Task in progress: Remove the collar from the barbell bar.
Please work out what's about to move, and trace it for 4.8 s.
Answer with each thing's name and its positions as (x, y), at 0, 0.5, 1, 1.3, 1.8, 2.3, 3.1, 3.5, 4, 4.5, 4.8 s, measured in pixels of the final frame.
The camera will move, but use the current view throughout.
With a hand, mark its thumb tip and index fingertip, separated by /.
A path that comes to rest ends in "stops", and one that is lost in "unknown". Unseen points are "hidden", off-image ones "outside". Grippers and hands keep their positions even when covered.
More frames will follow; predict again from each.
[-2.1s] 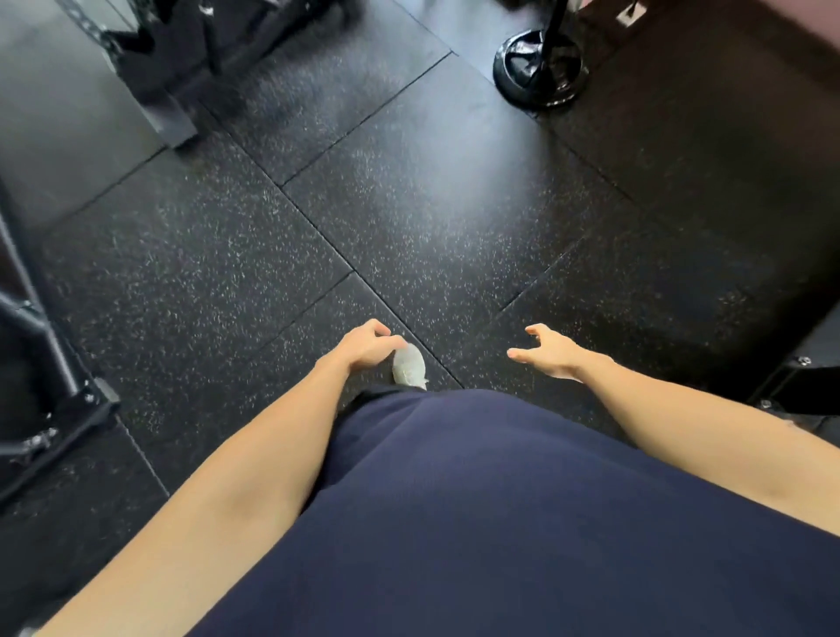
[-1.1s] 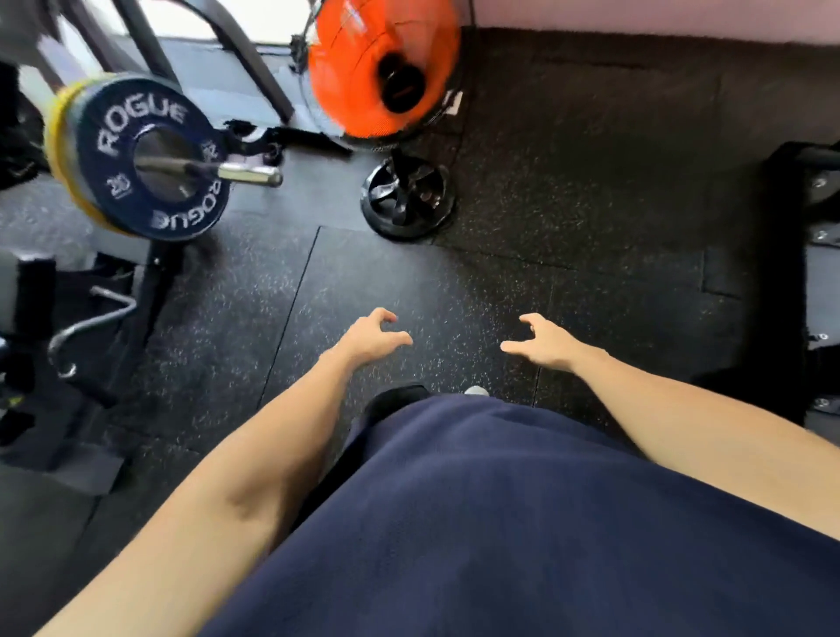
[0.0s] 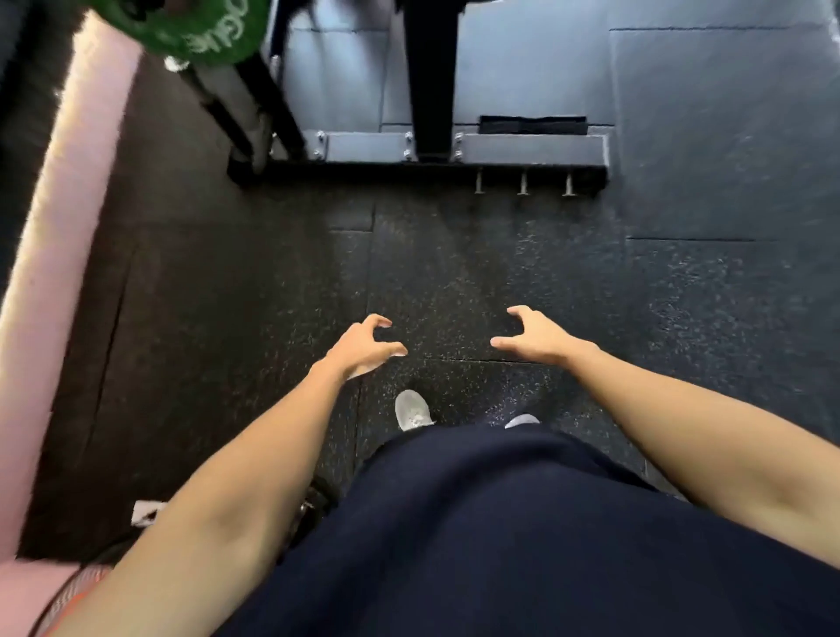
left hand: (406, 345)/(389, 323) (424, 188)/(405, 153) outside unknown
right hand: (492, 341)/(511, 310) (522, 203)/(546, 158) outside unknown

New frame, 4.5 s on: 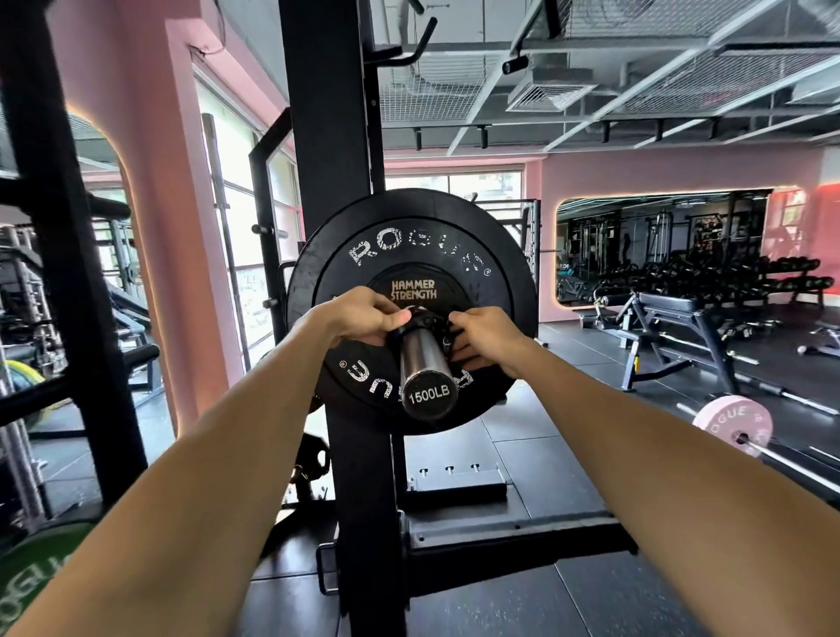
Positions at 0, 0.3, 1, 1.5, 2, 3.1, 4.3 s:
black barbell collar: (423, 332) (428, 368) (627, 435) (686, 386) (639, 385) (604, 479) (591, 508)
left hand: (410, 317)/(407, 319) (408, 350)/(406, 338) (569, 384)/(555, 374) (646, 355)/(637, 353) (609, 363)/(614, 372) (589, 478)/(591, 474) (580, 495)/(567, 485)
right hand: (450, 316)/(445, 333) (463, 337)/(457, 359) (675, 370)/(658, 400) (729, 350)/(724, 355) (659, 390)/(664, 360) (613, 481)/(618, 474) (610, 499)/(616, 490)

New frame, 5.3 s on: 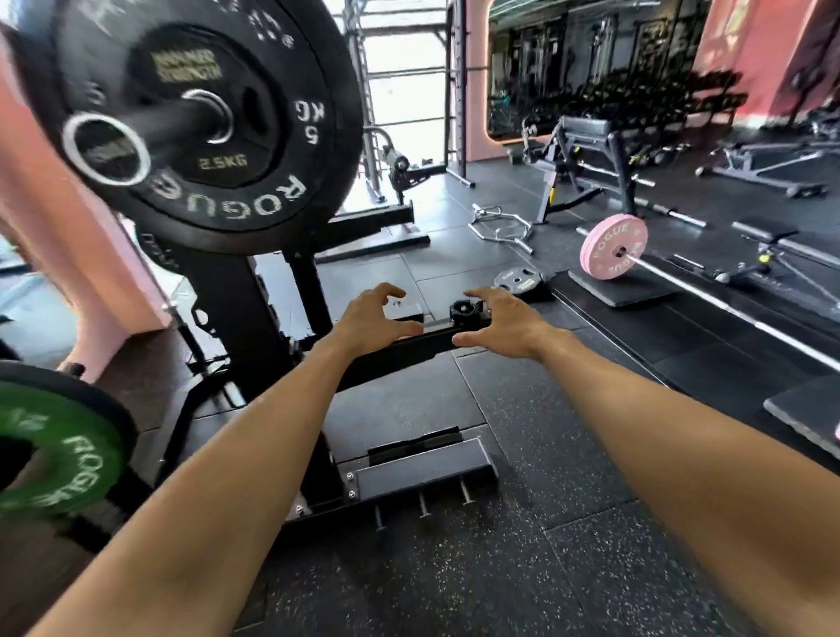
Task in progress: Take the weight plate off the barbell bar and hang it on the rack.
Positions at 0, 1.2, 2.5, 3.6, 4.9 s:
small black 2.5 kg Hammer Strength plate: (203, 113) (203, 113) (183, 131) outside outside
left hand: (421, 329)/(403, 296) (120, 120)/(102, 95) (127, 134)/(106, 115) outside outside
right hand: (451, 341)/(463, 291) (240, 117)/(259, 84) (247, 117)/(258, 96) outside outside

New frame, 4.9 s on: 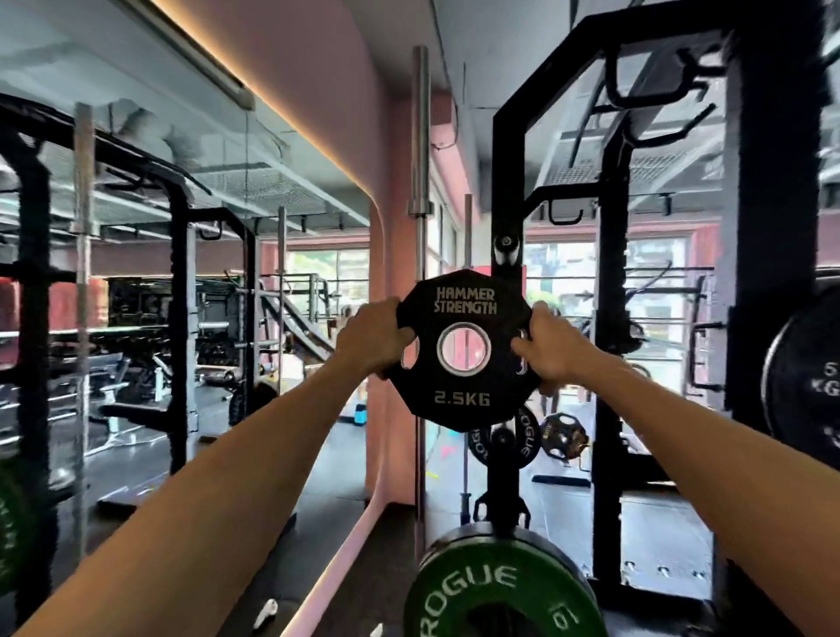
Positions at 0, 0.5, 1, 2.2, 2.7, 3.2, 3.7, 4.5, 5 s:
small black 2.5 kg Hammer Strength plate: (463, 349) (498, 264) (503, 245) (505, 261) stops
left hand: (409, 330)/(398, 324) (453, 249)/(448, 245) (465, 231)/(463, 227) (474, 251)/(467, 237) (477, 306)/(468, 294) (495, 368)/(475, 343) (545, 401)/(507, 361) outside outside
right hand: (515, 338)/(530, 326) (545, 255)/(558, 247) (544, 237)/(553, 236) (531, 260)/(544, 246) (531, 298)/(547, 279) (535, 372)/(551, 345) (612, 402)/(622, 356) outside outside

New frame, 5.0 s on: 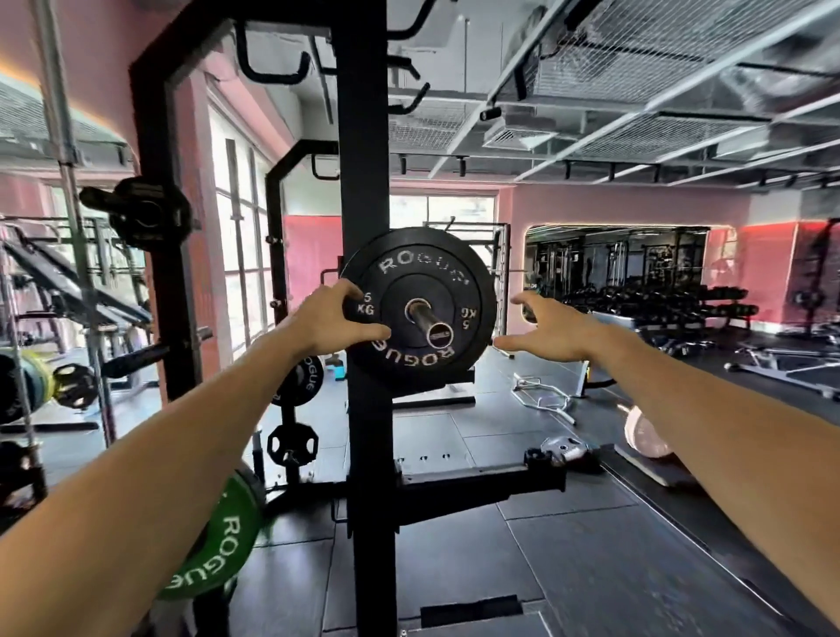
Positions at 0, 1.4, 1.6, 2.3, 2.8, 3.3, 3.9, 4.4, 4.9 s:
large black 5 kg Rogue plate: (419, 311) (414, 314) (415, 313) (425, 325) (419, 344) (305, 338) (97, 361) (70, 349) (53, 369)
left hand: (388, 330)/(363, 297) (384, 295)/(349, 265) (381, 291)/(348, 268) (382, 296)/(341, 266) (363, 308)/(327, 276) (199, 292)/(159, 250) outside outside outside
right hand: (490, 342)/(511, 298) (451, 297)/(480, 272) (455, 295)/(483, 273) (478, 306)/(510, 279) (490, 315)/(525, 274) (374, 302)/(427, 251) (153, 326)/(249, 274) (127, 317)/(209, 277) (89, 342)/(176, 300)

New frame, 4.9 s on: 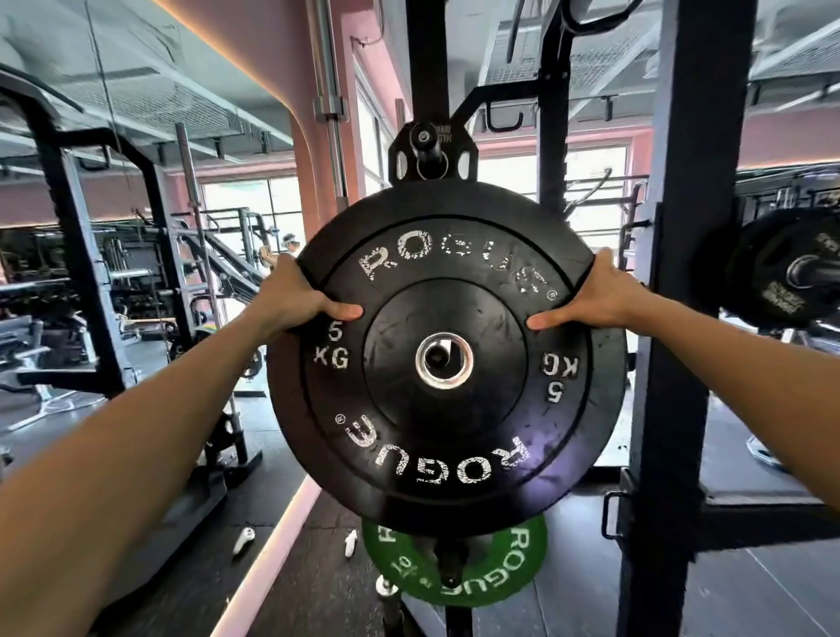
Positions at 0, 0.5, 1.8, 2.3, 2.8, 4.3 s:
large black 5 kg Rogue plate: (444, 360) (442, 360) (445, 328) stops
left hand: (366, 314)/(340, 281) (379, 320)/(350, 293) (402, 301)/(371, 279) (400, 309)/(372, 273) (451, 307)/(419, 287) outside
right hand: (523, 325)/(580, 262) (502, 329)/(557, 286) (490, 312)/(528, 283) (504, 309)/(533, 282) (537, 309)/(554, 271) outside

